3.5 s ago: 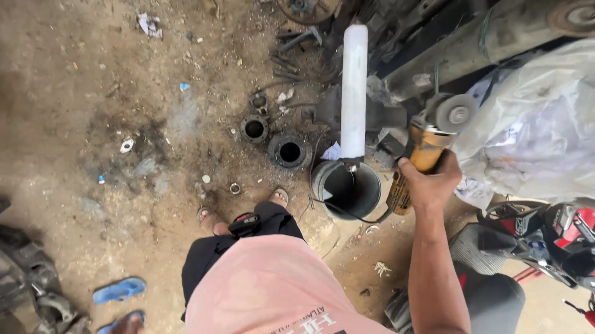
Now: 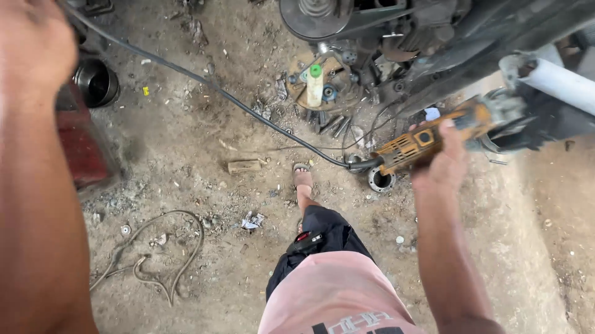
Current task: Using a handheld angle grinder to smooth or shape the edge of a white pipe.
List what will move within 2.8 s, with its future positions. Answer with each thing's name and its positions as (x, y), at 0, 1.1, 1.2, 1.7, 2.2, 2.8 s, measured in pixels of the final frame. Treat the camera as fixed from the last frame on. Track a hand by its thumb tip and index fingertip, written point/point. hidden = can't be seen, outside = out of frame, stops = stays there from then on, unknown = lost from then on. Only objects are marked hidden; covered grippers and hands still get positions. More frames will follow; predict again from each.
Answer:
yellow angle grinder: (442, 135) (364, 130) (364, 131) (370, 142) (364, 153) (361, 144)
plastic bottle with green cap: (315, 86) (308, 99) (316, 96) (329, 101) (331, 79) (337, 56)
left hand: outside/(48, 24) (317, 100)/(311, 96) (325, 100)/(318, 91) (338, 101)/(329, 81) (339, 81)/(329, 58) (349, 52)/(336, 58)
right hand: (441, 124)/(446, 123) (350, 127)/(358, 133) (350, 128)/(359, 134) (359, 132)/(365, 144) (355, 142)/(360, 157) (352, 138)/(353, 147)

